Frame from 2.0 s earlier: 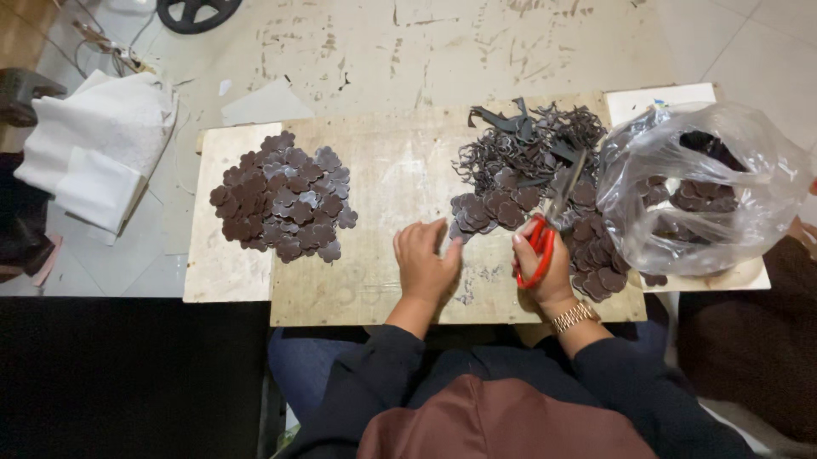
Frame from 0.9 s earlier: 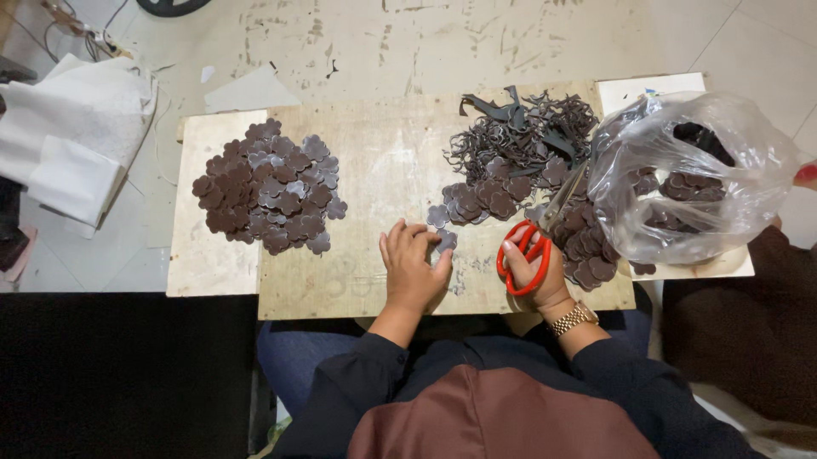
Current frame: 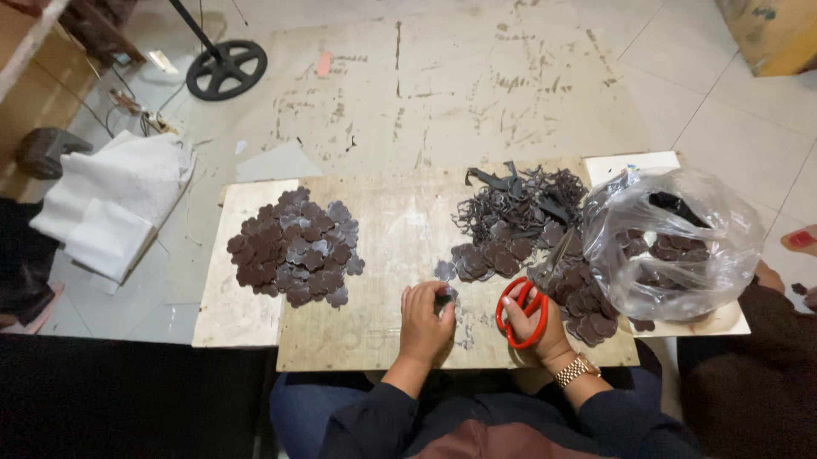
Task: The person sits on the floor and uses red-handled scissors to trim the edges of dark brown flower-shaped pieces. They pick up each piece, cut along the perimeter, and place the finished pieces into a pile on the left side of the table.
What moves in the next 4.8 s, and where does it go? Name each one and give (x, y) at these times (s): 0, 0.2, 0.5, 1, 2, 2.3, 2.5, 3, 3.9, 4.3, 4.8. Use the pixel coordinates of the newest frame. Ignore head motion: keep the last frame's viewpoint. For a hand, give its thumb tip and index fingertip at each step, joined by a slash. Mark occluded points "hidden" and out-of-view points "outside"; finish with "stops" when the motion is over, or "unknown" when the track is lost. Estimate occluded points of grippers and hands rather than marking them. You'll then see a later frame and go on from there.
red-handled scissors: (536, 287) (530, 290) (530, 287) (532, 289) (533, 284) (533, 289) (533, 287) (535, 287) (513, 341) stops
dark brown flower-shaped piece: (446, 297) (443, 295) (445, 295) (444, 298) (443, 305) (441, 303) (439, 306) (438, 297) (476, 269) (466, 277) (468, 282)
left hand: (454, 304)/(445, 284) (453, 299)/(428, 273) (456, 299)/(435, 278) (460, 299)/(439, 275) (475, 294)/(448, 264) (458, 292)/(443, 271) (459, 292)/(444, 272) (444, 288)/(437, 275) (468, 273)/(460, 259) (463, 283)/(451, 266) (467, 286)/(452, 271)
right hand: (504, 298)/(507, 298) (497, 296)/(503, 298) (496, 294)/(502, 294) (492, 292)/(501, 291) (489, 270)/(497, 268) (494, 279)/(503, 277) (491, 275)/(499, 271) (491, 288)/(498, 282) (506, 392)/(480, 343) (505, 396)/(477, 338) (518, 372)/(481, 353)

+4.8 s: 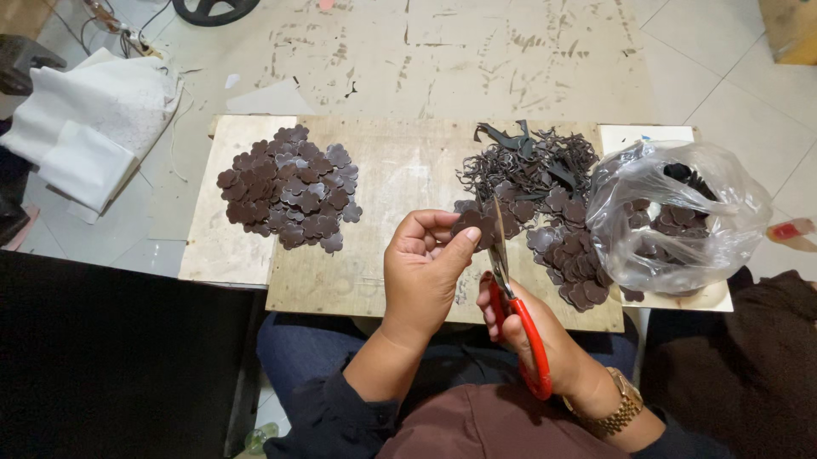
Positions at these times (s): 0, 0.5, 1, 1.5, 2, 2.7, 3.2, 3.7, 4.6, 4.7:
red-handled scissors: (506, 292) (503, 292) (504, 291) (502, 292) (500, 294) (499, 294) (477, 300) stops
dark brown flower-shaped piece: (474, 231) (471, 233) (473, 232) (470, 235) (467, 237) (465, 237) (444, 236) stops
left hand: (472, 234)/(459, 218) (469, 238)/(456, 222) (469, 237)/(456, 223) (467, 239)/(454, 224) (469, 248)/(447, 211) (467, 247)/(446, 212) (444, 247)/(431, 224) (444, 247)/(429, 217) (442, 251)/(428, 229) (443, 249)/(429, 226)
right hand: (516, 320)/(476, 303) (521, 328)/(475, 309) (523, 330)/(472, 305) (522, 323)/(480, 319) (515, 330)/(471, 308) (509, 323)/(479, 315) (466, 328)/(464, 316) (462, 323)/(465, 312) stops

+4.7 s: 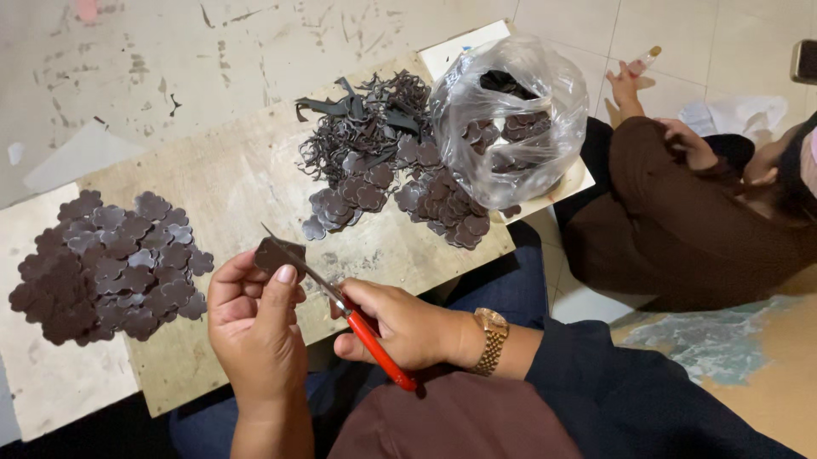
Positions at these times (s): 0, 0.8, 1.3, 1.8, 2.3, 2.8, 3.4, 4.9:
red-handled scissors: (345, 307) (352, 292) stops
dark brown flower-shaped piece: (280, 258) (294, 247) (285, 244) (290, 245) (286, 251) (290, 249) (291, 250) (302, 259)
left hand: (282, 274)/(257, 255) (299, 261)/(274, 244) (291, 260)/(266, 247) (295, 261)/(270, 248) (286, 265)/(261, 244) (293, 264)/(264, 241) (295, 264)/(267, 243) (308, 268)/(293, 260)
right hand: (336, 349)/(340, 316) (360, 320)/(335, 311) (347, 311)/(342, 320) (353, 313)/(357, 322) (349, 315)/(358, 322) (350, 320)/(347, 320) (350, 315)/(354, 321) (359, 324)/(342, 317)

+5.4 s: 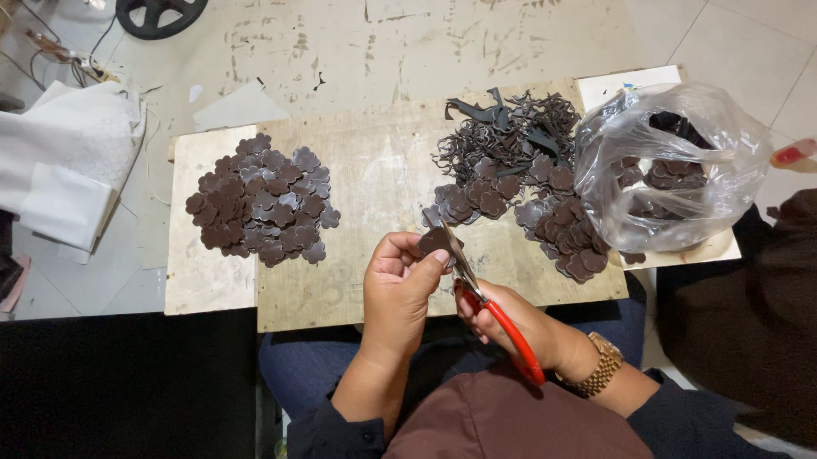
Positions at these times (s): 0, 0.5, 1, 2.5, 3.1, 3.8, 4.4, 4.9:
left hand: (440, 255)/(426, 242) (438, 253)/(426, 241) (436, 251)/(424, 240) (443, 258)/(438, 254) (442, 255)/(438, 254) (436, 254)/(435, 252) stops
right hand: (482, 316)/(467, 319) (481, 320)/(460, 314) (480, 310)/(469, 320) (485, 313)/(450, 307) (482, 317)/(449, 308) (489, 316)/(449, 311) (479, 313)/(460, 317) (474, 316)/(459, 321)

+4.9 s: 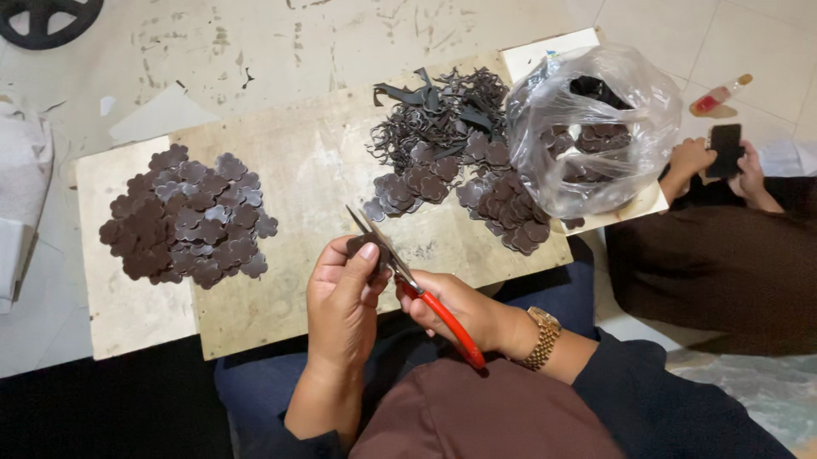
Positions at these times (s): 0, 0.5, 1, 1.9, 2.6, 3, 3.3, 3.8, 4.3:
dark brown flower-shaped piece: (368, 251) (368, 251) (373, 250) (371, 250) (386, 252) (380, 252) (376, 250) stops
right hand: (414, 308)/(406, 312) (415, 308)/(398, 309) (426, 304)/(389, 294) (417, 301)/(401, 307) (422, 303)/(399, 304) (421, 299)/(402, 308) (415, 296)/(408, 309) (414, 293)/(413, 308) (414, 293)/(417, 310)

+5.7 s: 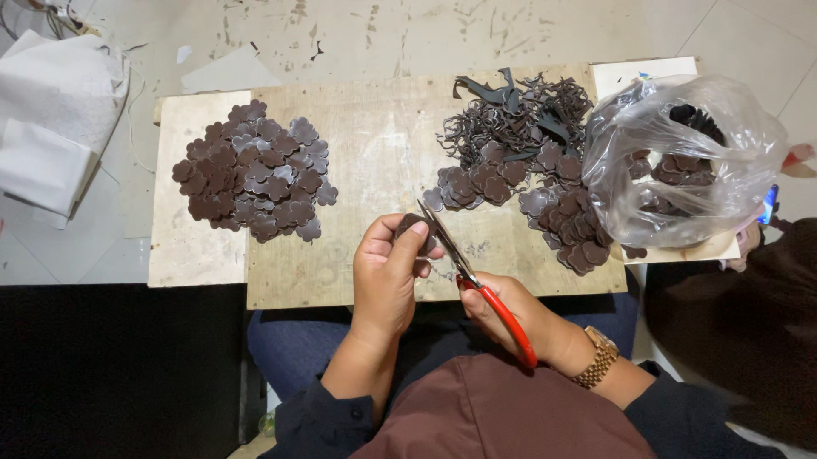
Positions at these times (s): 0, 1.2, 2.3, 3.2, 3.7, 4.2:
left hand: (419, 226)/(421, 225) (430, 234)/(424, 219) (437, 239)/(423, 219) (434, 241)/(419, 222) (428, 239)/(413, 218) (427, 237)/(410, 216)

